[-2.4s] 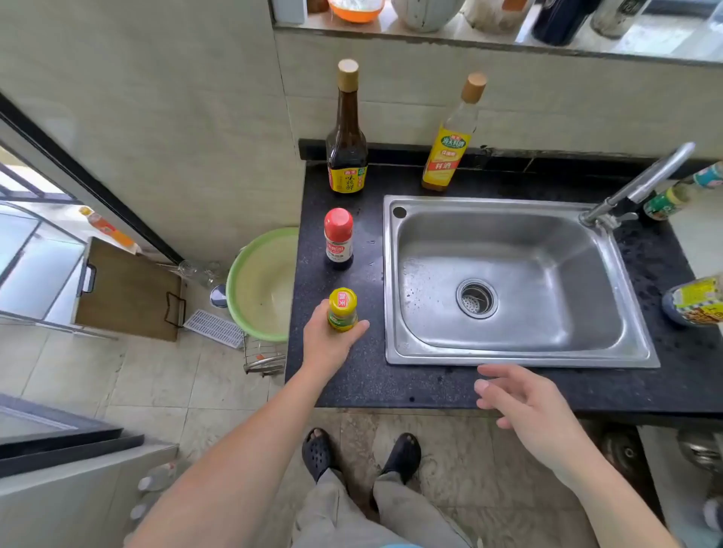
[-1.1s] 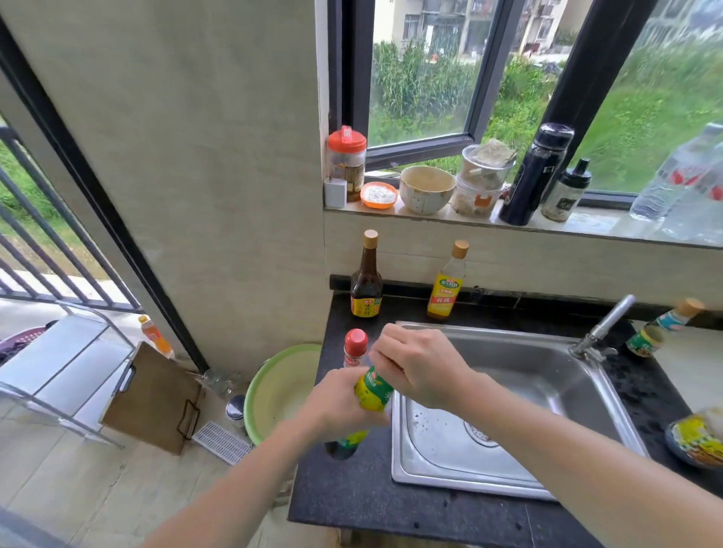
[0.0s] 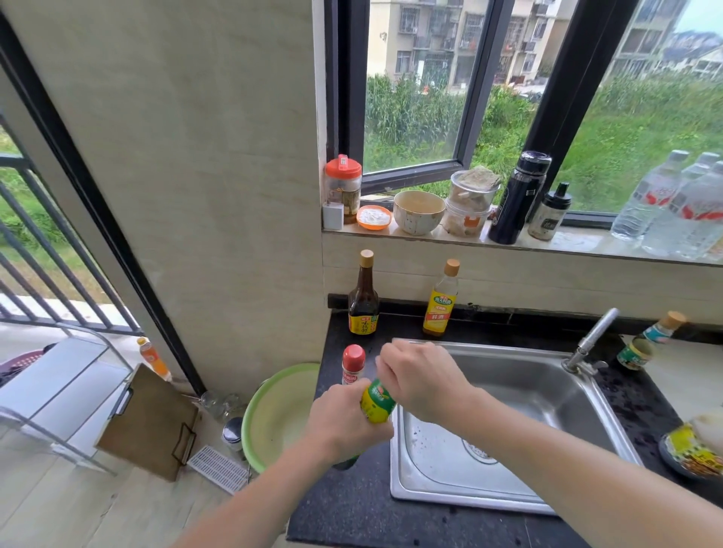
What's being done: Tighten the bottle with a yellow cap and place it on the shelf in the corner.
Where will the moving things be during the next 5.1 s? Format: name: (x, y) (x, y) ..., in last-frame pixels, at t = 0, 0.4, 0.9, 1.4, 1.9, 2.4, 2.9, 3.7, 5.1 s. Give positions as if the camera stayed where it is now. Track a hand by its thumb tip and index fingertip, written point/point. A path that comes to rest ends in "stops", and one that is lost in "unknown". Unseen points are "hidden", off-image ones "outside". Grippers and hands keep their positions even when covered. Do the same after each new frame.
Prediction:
yellow-capped sauce bottle with green and yellow label: (372, 411) (372, 419) (386, 424) (432, 425) (454, 434) (547, 518) outside hidden hidden
left hand: (384, 422)/(368, 412) (385, 432)/(369, 419) (395, 440)/(377, 424) (432, 441)/(413, 427) (451, 456)/(433, 440) outside/(535, 524) outside unknown
right hand: (376, 358)/(391, 370) (373, 370)/(391, 383) (386, 368)/(401, 382) (431, 361)/(440, 378) (451, 374)/(463, 393) (572, 459)/(582, 486) outside unknown

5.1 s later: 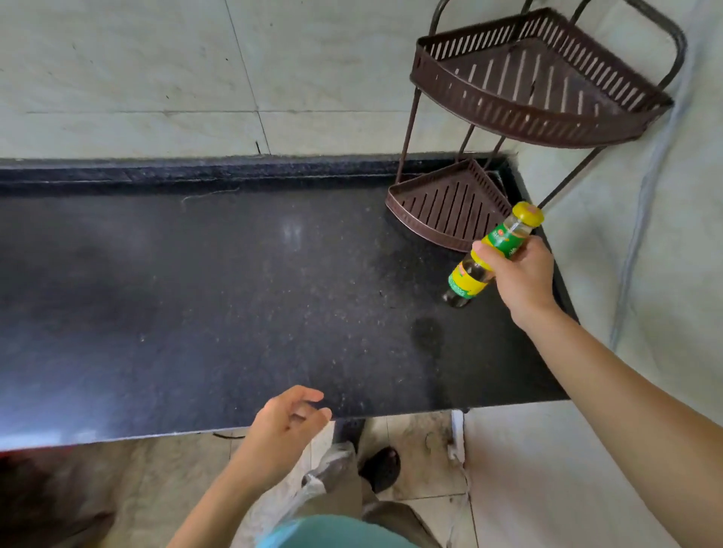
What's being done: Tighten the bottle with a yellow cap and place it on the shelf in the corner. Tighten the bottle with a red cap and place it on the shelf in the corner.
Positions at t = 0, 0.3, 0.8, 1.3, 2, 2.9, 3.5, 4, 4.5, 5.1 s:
yellow-capped sauce bottle with green and yellow label: (486, 258) (489, 200) (473, 168) (473, 165) (477, 151) (471, 162) (471, 162) (471, 162) hidden hidden
left hand: (327, 410)/(326, 401) (330, 367)/(330, 361) (348, 358)/(346, 355) (380, 357)/(378, 353) (386, 379)/(386, 370) (363, 349)/(363, 343) (298, 357)/(306, 349) outside outside unknown
right hand: (474, 246)/(495, 241) (477, 181)/(504, 179) (461, 149)/(495, 148) (453, 185)/(476, 171) (457, 177)/(474, 169) (489, 235)/(486, 234) (446, 295)/(439, 286) (345, 391)/(333, 382) outside outside

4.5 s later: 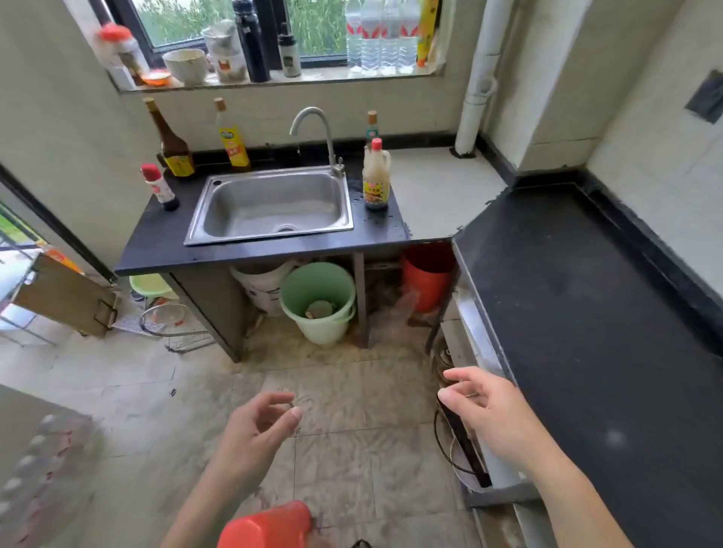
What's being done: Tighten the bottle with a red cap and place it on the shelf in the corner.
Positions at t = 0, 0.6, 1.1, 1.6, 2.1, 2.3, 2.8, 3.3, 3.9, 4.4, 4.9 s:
small red-capped bottle with white label: (160, 188) (160, 188) (160, 188) (160, 188) (160, 188) (160, 188) (149, 185) (116, 129) (132, 139) stops
left hand: (299, 413)/(302, 406) (247, 296)/(244, 289) (118, 250)/(119, 258) (80, 198)/(87, 208) (87, 177)/(89, 179) (81, 178)/(83, 177) (71, 172)/(74, 173) (96, 134)/(99, 128) (118, 144)/(115, 142) (121, 140)/(117, 135) (114, 143)/(115, 139)
right hand: (439, 390)/(439, 376) (306, 233)/(304, 232) (192, 208)/(194, 207) (155, 179)/(157, 179) (137, 159)/(139, 159) (135, 164)/(147, 158) (133, 169)/(137, 162) (90, 95)/(94, 94) (103, 99)/(113, 107) (95, 92)/(111, 96) (95, 98)/(109, 103)

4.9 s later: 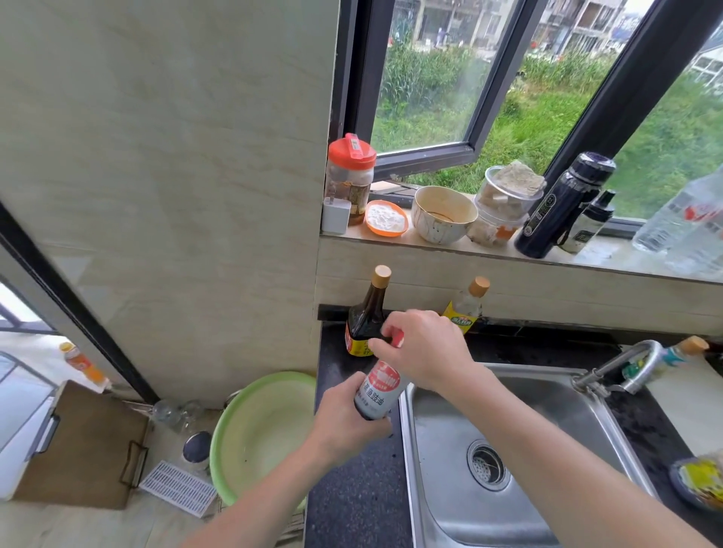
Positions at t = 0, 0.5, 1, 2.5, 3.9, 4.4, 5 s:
small red-capped bottle with white label: (384, 381) (388, 386) (395, 393) (411, 417) outside outside hidden
left hand: (388, 423)/(380, 404) (391, 432)/(381, 409) (394, 434)/(381, 414) (411, 465)/(403, 440) outside outside outside
right hand: (374, 329)/(387, 333) (387, 324)/(403, 337) (399, 334)/(415, 348) (419, 375)/(430, 388) outside outside unknown

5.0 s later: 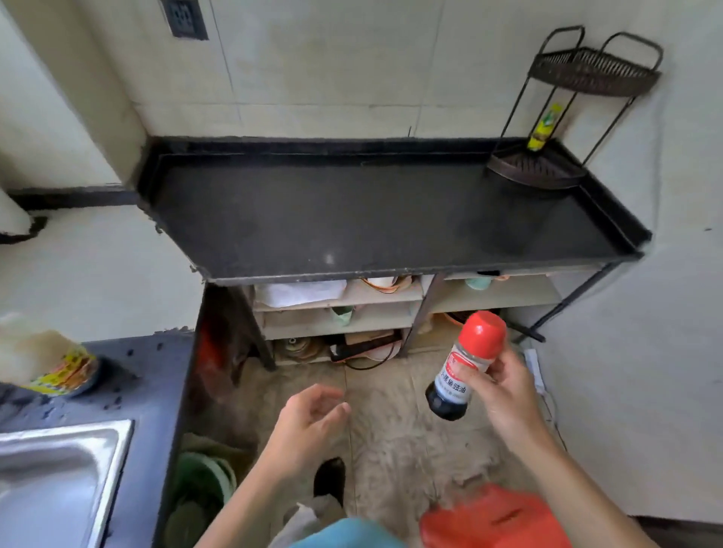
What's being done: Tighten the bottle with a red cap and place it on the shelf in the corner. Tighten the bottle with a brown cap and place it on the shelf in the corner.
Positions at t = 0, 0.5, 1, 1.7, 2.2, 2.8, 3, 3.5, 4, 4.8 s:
small red-capped bottle with white label: (464, 367) (516, 325) (579, 228) (578, 143) (535, 137) (527, 142) (527, 142) (527, 142) (527, 142) hidden
left hand: (346, 404)/(346, 395) (400, 317)/(401, 314) (496, 241)/(497, 238) (508, 172)/(509, 166) (540, 189)/(535, 186) (548, 191)/(545, 183) (547, 180)/(545, 173) (534, 174)/(532, 171) (529, 215)/(524, 212) (537, 362)/(530, 363)
right hand: (446, 368)/(462, 344) (504, 323)/(520, 308) (570, 228)/(581, 217) (569, 145)/(578, 135) (529, 139)/(536, 132) (533, 154)/(534, 153) (545, 154)/(542, 156) (567, 168)/(558, 168) (559, 177)/(549, 176) (448, 275)/(436, 278)

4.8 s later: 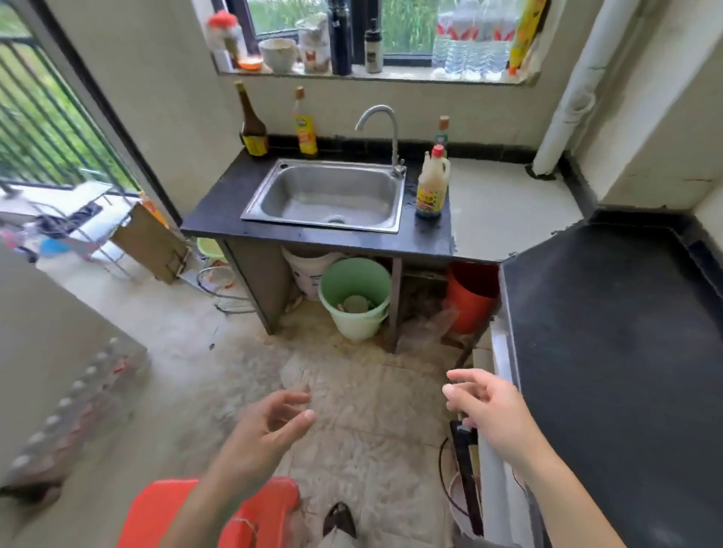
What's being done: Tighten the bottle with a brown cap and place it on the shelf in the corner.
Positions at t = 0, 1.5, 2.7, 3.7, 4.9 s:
tall dark sauce bottle with brown cap: (251, 125) (251, 125) (253, 125) (237, 100) (227, 108)
left hand: (314, 416)/(316, 405) (137, 172)/(141, 177) (177, 153)/(178, 151) (229, 91)/(228, 91) (220, 102)/(214, 96)
right hand: (444, 388)/(443, 377) (210, 157)/(211, 157) (237, 96)/(245, 100) (210, 49)/(218, 45) (206, 48)/(217, 59)

